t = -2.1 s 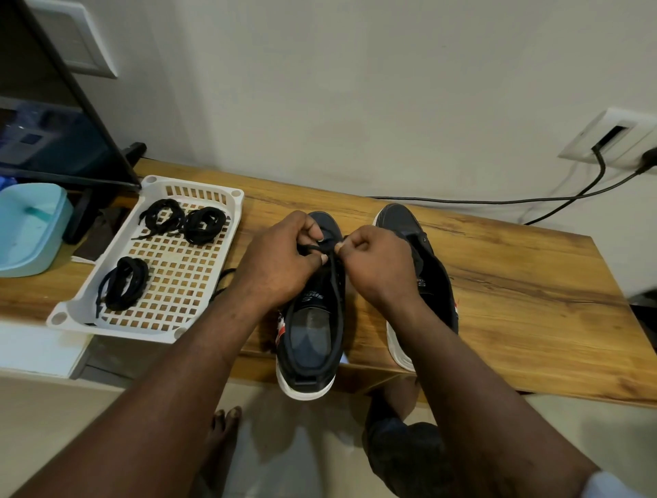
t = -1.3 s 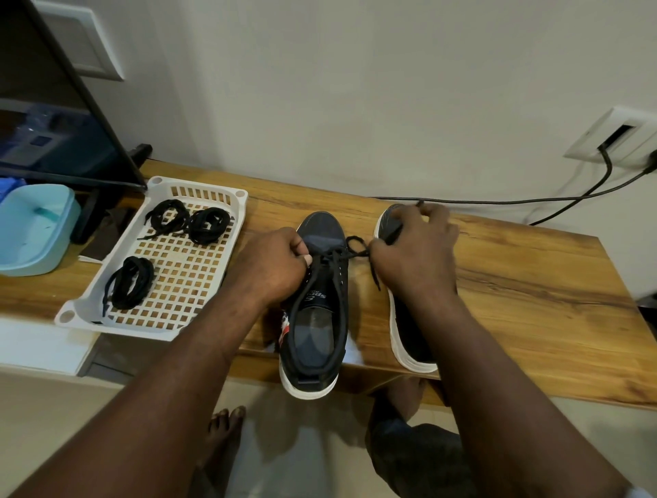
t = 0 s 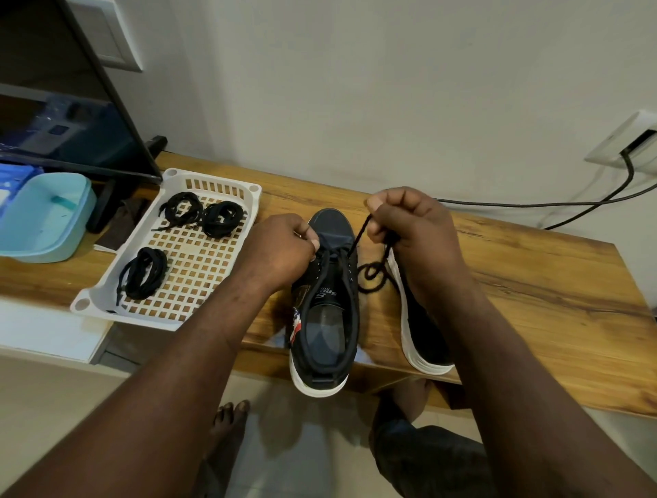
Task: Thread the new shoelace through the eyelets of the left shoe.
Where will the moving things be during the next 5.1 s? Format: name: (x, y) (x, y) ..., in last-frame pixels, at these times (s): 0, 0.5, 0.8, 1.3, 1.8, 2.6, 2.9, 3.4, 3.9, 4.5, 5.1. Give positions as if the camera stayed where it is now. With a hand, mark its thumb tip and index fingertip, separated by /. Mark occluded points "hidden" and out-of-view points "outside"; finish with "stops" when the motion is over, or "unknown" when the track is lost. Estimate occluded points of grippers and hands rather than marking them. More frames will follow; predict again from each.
black shoelace: (351, 251) (359, 249) (361, 237) (337, 214) (336, 213) (340, 219) (332, 234) (341, 227) (336, 227) (310, 224) (310, 226)
left hand: (312, 242)/(317, 242) (308, 190)/(315, 180) (352, 220)/(359, 201) (346, 218)/(341, 186) (351, 214)/(348, 199) (309, 225)/(297, 213) (306, 226)/(290, 215) (322, 248)/(306, 261) (327, 249)/(327, 228) (304, 254)/(312, 260) (306, 249)/(315, 258)
right hand: (378, 203)/(373, 205) (390, 190)/(386, 194) (372, 198)/(365, 200) (377, 199)/(370, 197) (372, 201)/(367, 201) (404, 201)/(400, 177) (340, 247)/(335, 237) (403, 217)/(403, 213) (378, 208)/(365, 195) (335, 235)/(331, 240) (330, 263)/(330, 271)

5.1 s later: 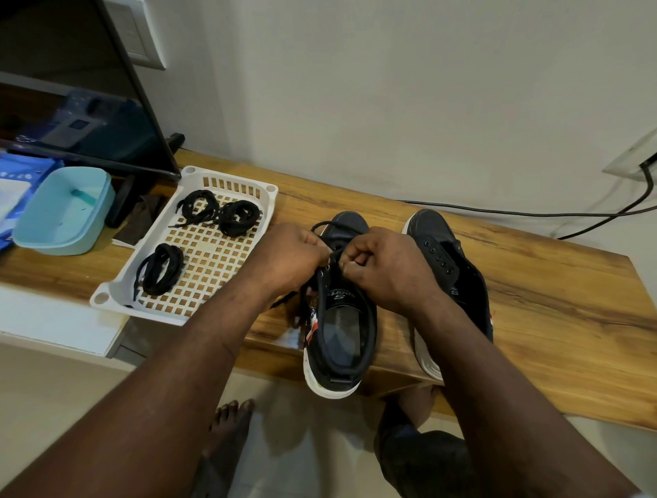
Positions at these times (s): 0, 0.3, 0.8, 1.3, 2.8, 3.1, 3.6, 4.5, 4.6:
black shoelace: (328, 228) (332, 229) (335, 229) (334, 229) (350, 246) (345, 249) (344, 252) (326, 260) (332, 259)
left hand: (324, 252)/(333, 260) (327, 257)/(337, 262) (328, 262)/(333, 266) (329, 261)/(333, 263) (328, 258)/(331, 243) (302, 265)/(299, 253) (311, 264)/(313, 250) (291, 263)/(286, 258) (300, 260)/(302, 255)
right hand: (347, 265)/(347, 274) (352, 254)/(348, 263) (358, 254)/(353, 265) (353, 262)/(346, 272) (364, 232)/(375, 244) (362, 232)/(371, 241) (362, 233)/(369, 237) (360, 240)/(370, 246) (358, 242)/(369, 250)

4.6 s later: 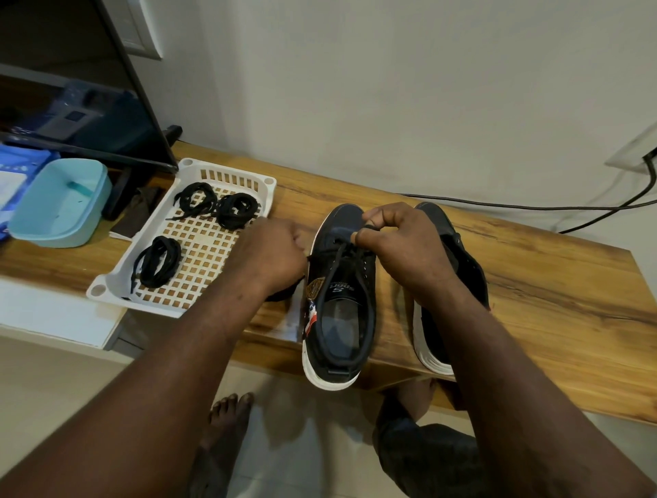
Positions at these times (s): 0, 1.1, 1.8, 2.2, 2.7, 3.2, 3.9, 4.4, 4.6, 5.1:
black shoelace: (331, 252) (334, 252) (337, 247) (341, 245) (306, 276) (309, 247) (306, 279) (307, 263) (305, 284) (309, 282)
left hand: (298, 252)/(300, 248) (304, 258)/(306, 260) (319, 250)/(323, 241) (323, 231)/(325, 235) (341, 194)/(347, 185) (321, 186)/(333, 178) (342, 203)/(355, 199) (331, 194)/(345, 190) (332, 188)/(355, 183) (346, 205)/(347, 212)
right hand: (357, 235)/(368, 242) (358, 245)/(364, 243) (343, 261)/(356, 240) (343, 261)/(363, 244) (339, 218)/(341, 219) (383, 215)/(392, 198) (365, 208)/(361, 197) (365, 222)/(374, 201) (356, 215)/(355, 209) (338, 271)/(361, 252)

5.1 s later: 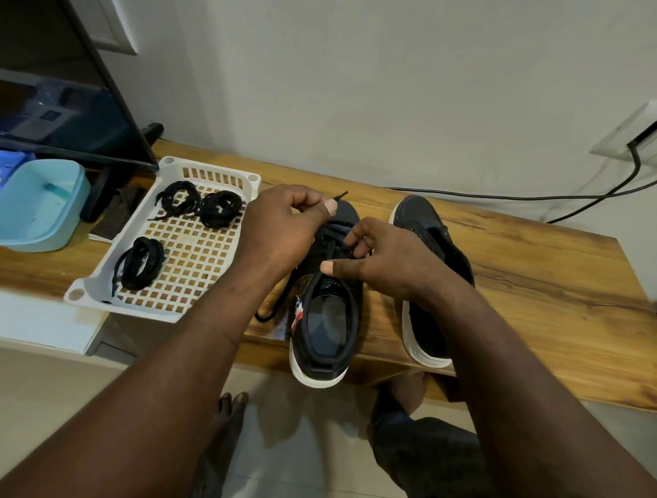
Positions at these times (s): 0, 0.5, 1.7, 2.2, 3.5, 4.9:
black shoelace: (294, 279) (350, 234) (345, 229) (358, 237) (335, 235) (336, 241)
left hand: (329, 200)/(330, 207) (345, 239)/(348, 241) (338, 243)/(341, 251) (338, 242)/(340, 243) (332, 202)/(336, 184) (332, 205)/(333, 173)
right hand: (323, 268)/(347, 247) (368, 262)/(366, 266) (363, 251)/(353, 249) (390, 230)/(381, 231) (360, 247)/(361, 243) (359, 258)/(357, 261)

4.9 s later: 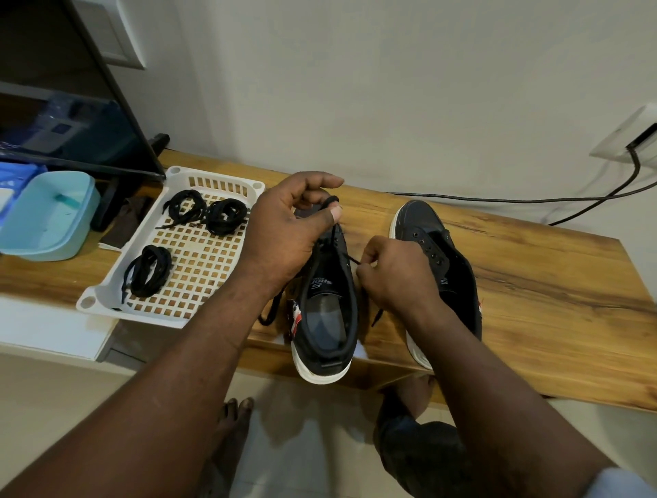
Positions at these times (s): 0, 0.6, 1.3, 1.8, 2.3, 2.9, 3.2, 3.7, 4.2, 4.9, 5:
black shoelace: (339, 246) (338, 248) (343, 247) (337, 246) (339, 249) (352, 244) (365, 201) (351, 200) (356, 201) (337, 205) (338, 199)
left hand: (335, 212)/(336, 181) (330, 227)/(333, 199) (336, 241)/(340, 216) (319, 246)/(316, 242) (301, 246)/(302, 252) (315, 229)/(315, 227) (363, 219)/(369, 208) (362, 197)/(361, 199) (352, 206)/(358, 186) (320, 214)/(316, 215) (324, 215)/(317, 207)
right hand: (362, 262)/(360, 266) (365, 271)/(365, 274) (361, 249)/(358, 249) (362, 250)/(358, 251) (383, 261)/(379, 268) (376, 220)/(372, 215) (385, 186)/(370, 184) (386, 189)/(371, 184) (379, 194)/(368, 191) (388, 186)/(374, 181) (398, 178)/(383, 169)

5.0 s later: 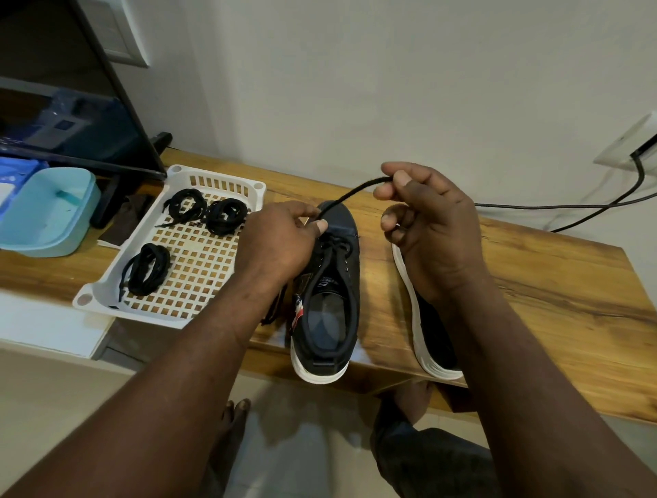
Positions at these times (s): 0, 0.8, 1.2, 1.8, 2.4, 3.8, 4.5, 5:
black shoelace: (339, 201) (322, 243) (317, 244) (316, 238) (316, 239) (320, 245) (334, 242) (332, 243)
left hand: (324, 217)/(318, 209) (307, 254)/(313, 256) (305, 255)/(310, 256) (303, 257)/(308, 258) (302, 258)/(309, 257) (291, 254)/(294, 256) (317, 256)/(319, 248) (299, 256)/(306, 249)
right hand: (400, 181)/(385, 172) (344, 238)/(341, 229) (325, 245)/(332, 237) (321, 242)/(331, 243) (323, 244)/(332, 247) (327, 264)/(347, 249) (349, 198)/(348, 209) (343, 212)/(352, 227)

